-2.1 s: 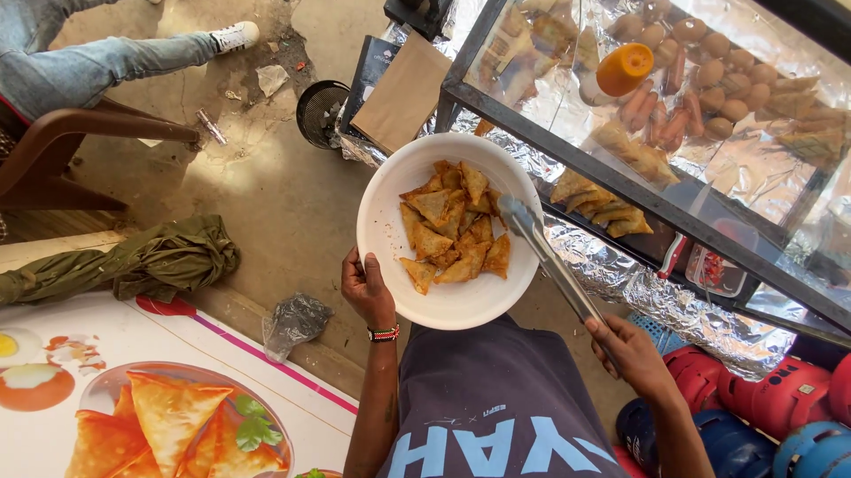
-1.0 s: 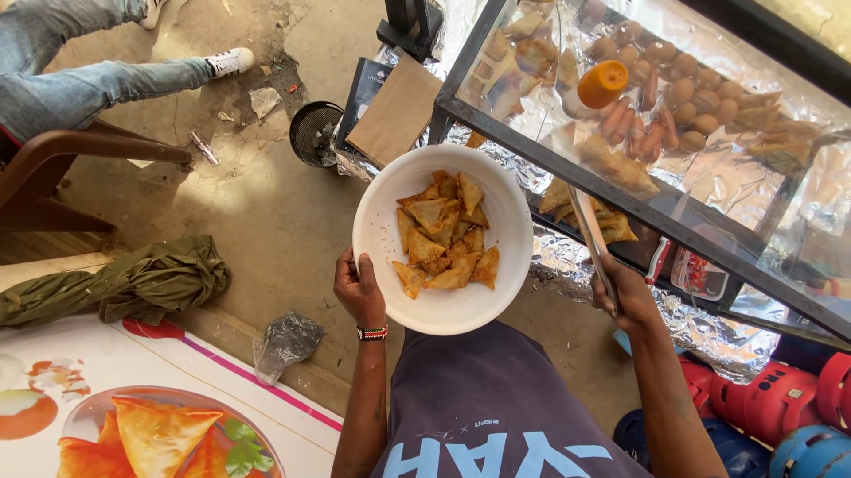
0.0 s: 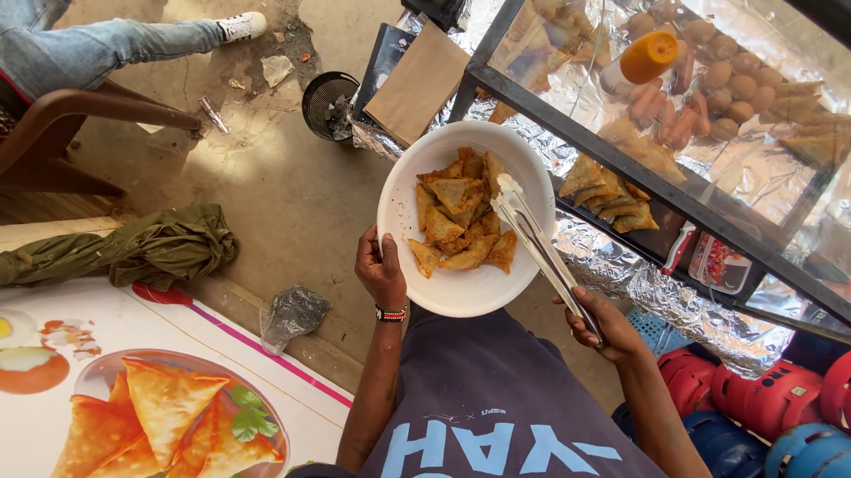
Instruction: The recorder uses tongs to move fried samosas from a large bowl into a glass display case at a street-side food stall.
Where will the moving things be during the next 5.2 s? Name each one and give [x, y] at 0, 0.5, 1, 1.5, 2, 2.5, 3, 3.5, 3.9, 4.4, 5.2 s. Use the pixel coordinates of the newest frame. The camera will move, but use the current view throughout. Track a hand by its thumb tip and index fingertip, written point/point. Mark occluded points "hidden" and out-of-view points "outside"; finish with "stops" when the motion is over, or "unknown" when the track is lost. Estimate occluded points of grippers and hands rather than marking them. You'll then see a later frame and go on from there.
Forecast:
metal tongs: [545, 255] [534, 244] [594, 91] [542, 259] [514, 260] [490, 242] [525, 238] [601, 119] [576, 134] [545, 243] [500, 227]
fried samosa: [496, 173] [514, 166] hidden hidden hidden hidden hidden hidden hidden hidden hidden
left hand: [386, 236]/[383, 226] [377, 238]/[374, 229] [375, 240]/[372, 231] [379, 232]/[377, 224] [378, 229]/[375, 222] [380, 228]/[377, 221] [373, 231]/[369, 223] [373, 237]/[370, 229] [373, 235]/[369, 228] [382, 227]/[378, 218] [378, 220]/[376, 213]
right hand: [580, 291]/[555, 306] [557, 286]/[534, 293] [606, 140]/[592, 149] [575, 301]/[560, 309] [550, 297]/[555, 295] [530, 282]/[528, 293] [560, 282]/[544, 289] [610, 166]/[595, 175] [599, 180]/[573, 193] [571, 275]/[589, 286] [544, 258]/[535, 275]

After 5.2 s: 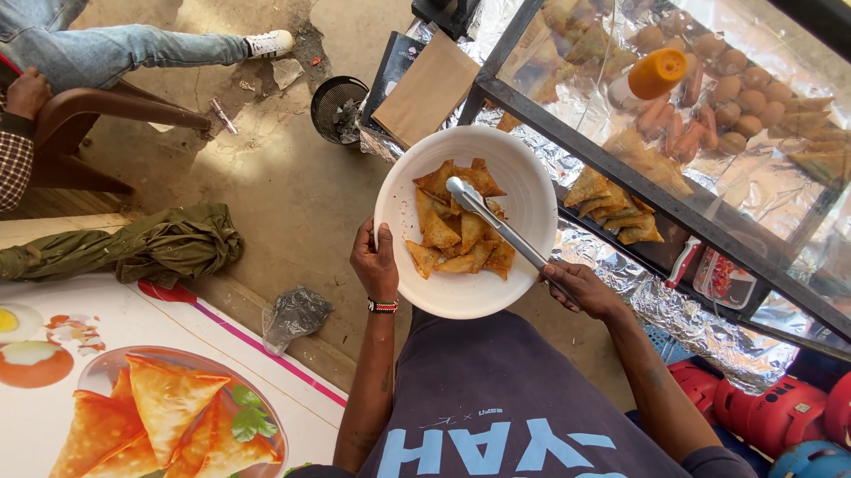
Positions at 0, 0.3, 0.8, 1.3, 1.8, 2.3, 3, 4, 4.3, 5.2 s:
large white bowl: [465, 222] [466, 223] [466, 226] [468, 225] [471, 224] [473, 218] [474, 231] [456, 269] [442, 282] [390, 267]
metal tongs: [505, 234] [529, 235] [584, 146] [578, 218] [546, 247] [542, 222] [552, 250] [511, 268] [492, 291] [491, 281]
fried samosa: [480, 179] [514, 173] hidden hidden hidden hidden hidden hidden hidden hidden
left hand: [384, 225]/[382, 218] [383, 223]/[382, 217] [385, 226]/[382, 217] [384, 227]/[382, 221] [389, 222]/[387, 213] [389, 202]/[388, 191] [396, 206]/[395, 197] [425, 212]/[424, 205] [414, 237]/[413, 221] [326, 239]/[334, 226]
right hand: [549, 267]/[540, 283] [571, 279]/[555, 294] [602, 186]/[579, 200] [612, 253]/[579, 270] [585, 284]/[594, 305] [599, 238]/[610, 235] [611, 275]/[610, 287] [560, 271]/[567, 267] [533, 304]/[540, 285] [529, 301]/[540, 295]

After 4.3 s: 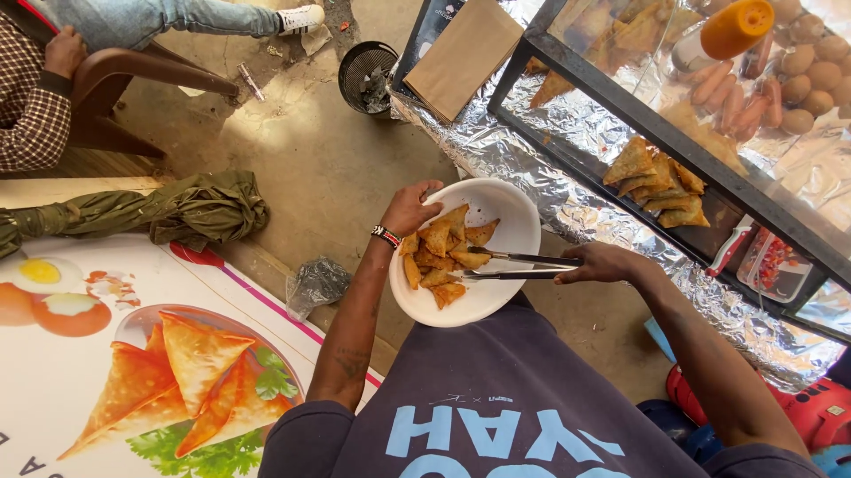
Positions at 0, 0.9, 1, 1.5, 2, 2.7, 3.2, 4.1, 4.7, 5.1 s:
large white bowl: [465, 252] [413, 233] [408, 226] [436, 197] [441, 186] [448, 181] [449, 181] [468, 200] stops
metal tongs: [516, 266] [515, 256] [525, 246] [638, 65] [548, 231] [518, 222] [505, 214] [652, 71] [653, 93] [546, 250]
fried samosa: [469, 258] [461, 249] [470, 231] hidden hidden hidden hidden hidden hidden hidden
left hand: [439, 204]/[438, 188] [349, 201]/[358, 188] [340, 199]/[348, 184] [364, 212]/[361, 193] [375, 213]/[365, 186] [379, 212]/[368, 185] [377, 216]/[367, 189] [403, 235]/[393, 211] [402, 231]/[391, 204] [398, 225]/[388, 196]
right hand: [558, 281]/[566, 262] [554, 278]/[566, 272] [563, 277]/[573, 284] [629, 134]/[628, 160] [580, 271]/[590, 276] [559, 239]/[575, 255] [542, 243]/[551, 251] [647, 120]/[641, 136] [617, 168]/[621, 169] [579, 306]/[571, 309]

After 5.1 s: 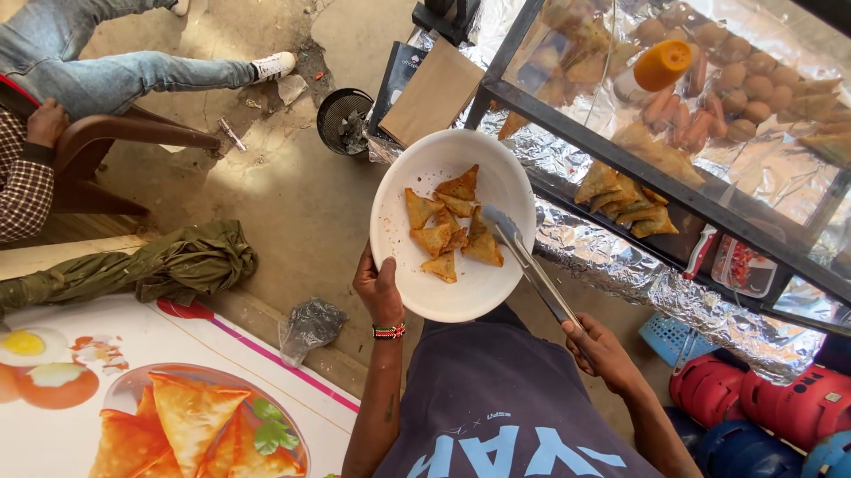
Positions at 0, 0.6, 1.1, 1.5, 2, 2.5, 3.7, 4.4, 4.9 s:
large white bowl: [453, 226] [454, 243] [448, 236] [456, 221] [445, 224] [440, 230] [439, 229] [418, 247] [421, 250]
metal tongs: [532, 270] [516, 275] [507, 276] [490, 264] [524, 246] [625, 80] [612, 150] [500, 251] [493, 249]
fried samosa: hidden hidden hidden hidden hidden [474, 195] [467, 193] [434, 221] [442, 218]
left hand: [389, 261]/[376, 235] [380, 257]/[374, 230] [376, 258]/[368, 231] [378, 253]/[369, 229] [374, 256]/[367, 234] [372, 260]/[365, 240] [372, 258]/[362, 235] [356, 274]/[343, 247] [357, 269]/[346, 242]
right hand: [571, 321]/[564, 325] [576, 282]/[584, 294] [564, 292]/[560, 306] [544, 294]/[545, 307] [570, 289]/[556, 298] [620, 130]/[616, 131] [622, 219]/[611, 225] [539, 281]/[550, 263] [528, 279]/[541, 262]

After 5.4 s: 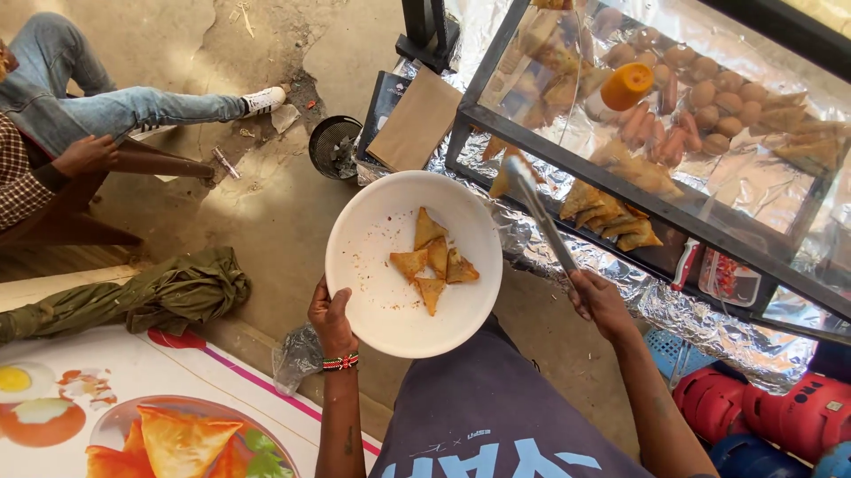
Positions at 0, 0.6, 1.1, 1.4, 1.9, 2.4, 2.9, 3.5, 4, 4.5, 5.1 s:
large white bowl: [414, 264] [426, 264] [432, 255] [431, 255] [421, 249] [430, 250] [431, 247] [441, 265] [461, 260] [435, 259] [428, 258]
metal tongs: [545, 223] [541, 285] [514, 281] [493, 275] [490, 275] [570, 130] [550, 256] [502, 264] [481, 263] [559, 190] [535, 280]
fried samosa: hidden hidden hidden hidden hidden [436, 219] [433, 216] [427, 231] [416, 232] hidden hidden
left hand: [347, 291]/[337, 268] [362, 289]/[352, 267] [366, 285]/[353, 258] [361, 289]/[350, 265] [353, 284]/[342, 261] [364, 285]/[353, 265] [368, 286]/[354, 263] [372, 291]/[361, 266] [392, 283]/[382, 259] [370, 289]/[357, 266] [368, 290]/[353, 266]
right hand: [574, 272]/[565, 282] [586, 326]/[586, 335] [562, 296]/[556, 321] [539, 307]/[534, 323] [537, 311]/[535, 327] [592, 186]/[585, 199] [595, 294]/[588, 307] [553, 287]/[559, 302] [531, 283]/[532, 301] [589, 222]/[579, 241] [591, 302]/[600, 321]

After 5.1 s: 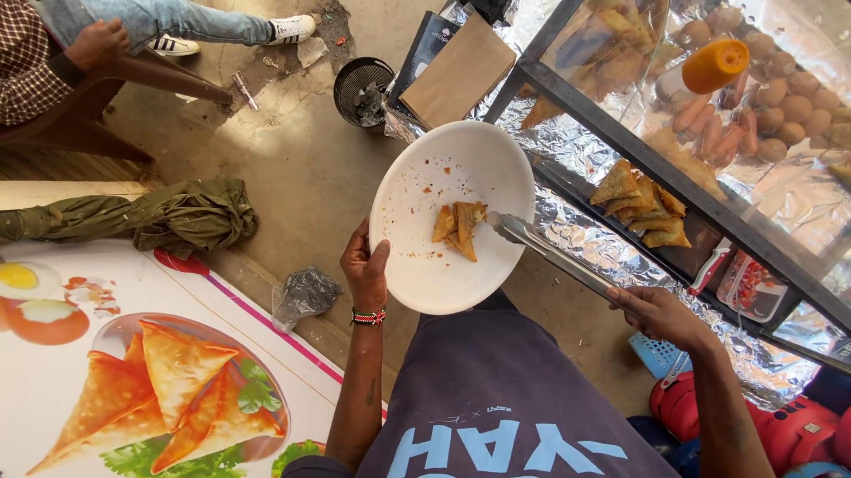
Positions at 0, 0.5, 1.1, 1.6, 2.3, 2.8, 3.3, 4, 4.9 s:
large white bowl: [452, 218] [469, 216] [471, 213] [446, 218] [448, 218] [459, 209] [459, 207] [445, 214] [442, 217]
metal tongs: [556, 256] [518, 236] [535, 236] [593, 182] [535, 261] [517, 243] [525, 239] [623, 191] [542, 256]
fried samosa: [467, 218] [492, 184] [504, 180] hidden hidden hidden hidden hidden hidden
fried samosa: hidden hidden [461, 218] [444, 225] [435, 222] [451, 200] [475, 188] hidden hidden
fried samosa: hidden hidden [482, 229] [472, 231] [456, 232] hidden hidden [468, 211] [457, 214]
left hand: [386, 241]/[373, 214] [392, 243]/[380, 216] [396, 239]/[386, 215] [374, 251]/[366, 231] [378, 243]/[368, 216] [381, 238]/[370, 210] [379, 235]/[370, 210] [375, 242]/[365, 220] [373, 249]/[362, 224]
right hand: [611, 287]/[614, 308] [569, 271]/[563, 292] [568, 280]/[557, 299] [611, 221]/[584, 239] [589, 294]/[581, 312] [561, 279]/[547, 302] [568, 281]/[551, 302] [630, 228]/[616, 243] [585, 303]/[578, 321]

